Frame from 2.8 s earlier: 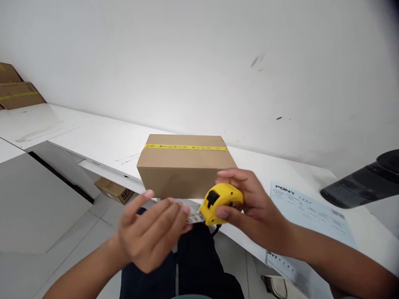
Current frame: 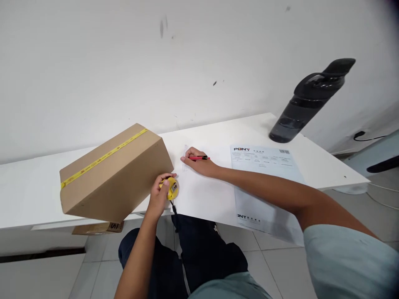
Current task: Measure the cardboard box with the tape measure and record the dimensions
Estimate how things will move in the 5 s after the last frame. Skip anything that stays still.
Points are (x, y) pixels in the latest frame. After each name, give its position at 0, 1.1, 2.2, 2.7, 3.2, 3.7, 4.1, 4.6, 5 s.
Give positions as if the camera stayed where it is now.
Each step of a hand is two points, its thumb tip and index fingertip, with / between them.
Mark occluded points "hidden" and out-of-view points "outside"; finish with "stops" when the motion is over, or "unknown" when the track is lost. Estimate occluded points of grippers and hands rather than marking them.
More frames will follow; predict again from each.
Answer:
yellow tape measure: (170, 189) (168, 189) (168, 190) (168, 189) (169, 189) (156, 208) (164, 251) (164, 243) (159, 132)
red and black pen: (198, 158) (198, 162) (200, 162) (201, 162) (202, 162) (190, 172) (182, 179) stops
left hand: (171, 180)/(172, 177) (169, 185)/(173, 183) (169, 187)/(173, 184) (169, 186)/(173, 184) (169, 186)/(172, 184) (162, 200)/(165, 198) (170, 262)/(176, 252) (149, 258)/(162, 267) (36, 234)/(39, 258)
right hand: (183, 155)/(185, 157) (184, 164)/(192, 172) stops

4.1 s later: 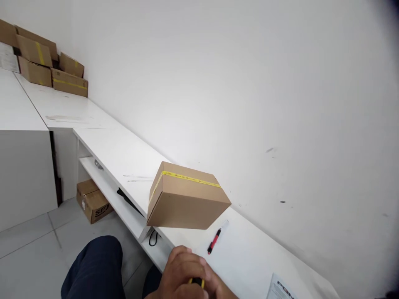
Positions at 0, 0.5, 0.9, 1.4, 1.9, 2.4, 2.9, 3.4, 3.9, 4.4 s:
yellow tape measure: (196, 283) (208, 277) (261, 201) (239, 195) (241, 197) (254, 215) (230, 215) (227, 165) (215, 164) (214, 163)
left hand: outside/(206, 298) (195, 273)/(182, 296) (147, 176)/(136, 189) (158, 151)/(149, 159) (165, 161)/(159, 167) (189, 213)/(179, 234) (210, 227)/(208, 245) (178, 255)/(180, 264) (214, 206)/(210, 216) (207, 194)/(205, 185)
right hand: outside/(190, 263) (202, 292)/(210, 265) (253, 203)/(261, 189) (235, 196)/(238, 185) (236, 198)/(239, 188) (247, 223)/(250, 204) (222, 223)/(236, 193) (213, 160)/(218, 152) (205, 166)/(207, 157) (207, 164)/(210, 157)

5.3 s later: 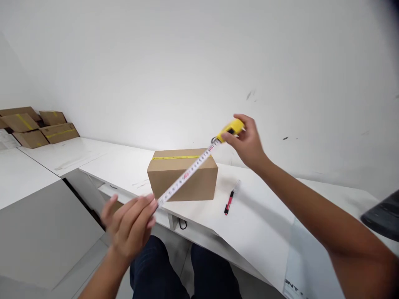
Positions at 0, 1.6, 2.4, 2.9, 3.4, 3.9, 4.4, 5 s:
cardboard box with yellow tape: (183, 174) (190, 182) (187, 174) stops
yellow tape measure: (231, 130) (251, 213) (222, 212) (232, 164) (229, 187) (224, 225) (217, 260) (239, 226)
red and black pen: (229, 202) (229, 202) (229, 202) (229, 202) (229, 202) (229, 202) (229, 202) (239, 193)
left hand: (155, 214)/(160, 206) (158, 199)/(147, 184) (194, 223)/(206, 220) (145, 190)/(148, 185) (169, 198)/(166, 192) (227, 277)/(214, 265) (233, 289)/(216, 244) (248, 234)/(239, 217)
right hand: (220, 139)/(230, 120) (247, 206)/(230, 182) (217, 216)/(217, 195) (232, 166)/(231, 157) unknown

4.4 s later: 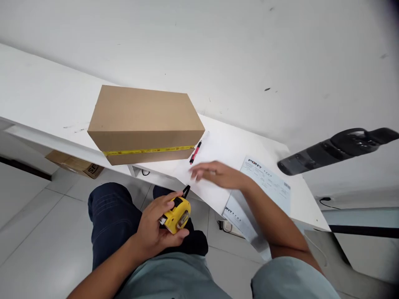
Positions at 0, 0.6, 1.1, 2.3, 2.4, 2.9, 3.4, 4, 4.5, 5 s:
yellow tape measure: (176, 214) (198, 176) (209, 183) (201, 174) (201, 175) (202, 173) (201, 173) (202, 171) (200, 172) (198, 172)
red and black pen: (196, 152) (201, 145) (219, 153) (217, 148) stops
left hand: (188, 233)/(177, 203) (205, 182)/(200, 168) (219, 187)/(209, 175) (207, 182)/(206, 170) (207, 182)/(206, 170) (207, 181)/(206, 169) (202, 181)/(205, 168) (205, 178)/(205, 165) (207, 182)/(204, 167) (205, 180)/(197, 166)
right hand: (195, 174)/(186, 174) (209, 142)/(206, 138) (203, 143)/(198, 150) (198, 147)/(201, 157) (197, 147)/(202, 158) (198, 147)/(201, 158) (200, 146)/(204, 157) (201, 145)/(206, 156) stops

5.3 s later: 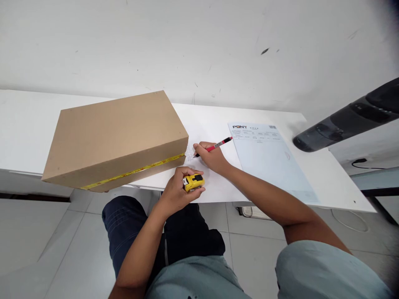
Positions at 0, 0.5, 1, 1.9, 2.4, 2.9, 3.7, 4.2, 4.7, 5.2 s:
yellow tape measure: (193, 182) (190, 182) (186, 215) (230, 128) (194, 129) (210, 102) (125, 80) (123, 85) (124, 83) (171, 97)
red and black pen: (214, 147) (199, 155) (189, 152) stops
left hand: (203, 189)/(192, 175) (202, 193)/(191, 166) (207, 232)/(192, 200) outside (48, 174)/(35, 186) unknown
right hand: (193, 144)/(200, 156) (197, 147)/(192, 140) (199, 179)/(183, 173) (228, 115)/(227, 109) (192, 123)/(196, 123) (207, 97)/(215, 90) (134, 75)/(138, 80) (125, 87)/(127, 76) (128, 78)/(135, 74) (180, 94)/(180, 78)

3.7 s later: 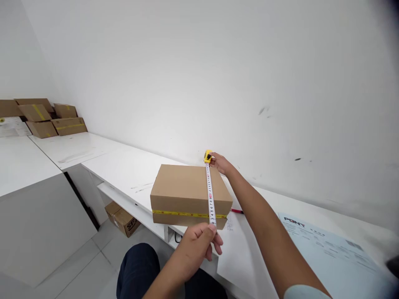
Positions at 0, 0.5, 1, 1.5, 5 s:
yellow tape measure: (208, 157) (206, 159) (207, 158) (237, 173) outside
left hand: (215, 221)/(218, 243) (208, 199)/(205, 212) (206, 202)/(215, 196) (183, 244)/(193, 243) outside
right hand: (208, 153)/(209, 155) (204, 158)/(205, 153) (207, 155)/(210, 153) (241, 172)/(240, 163) unknown

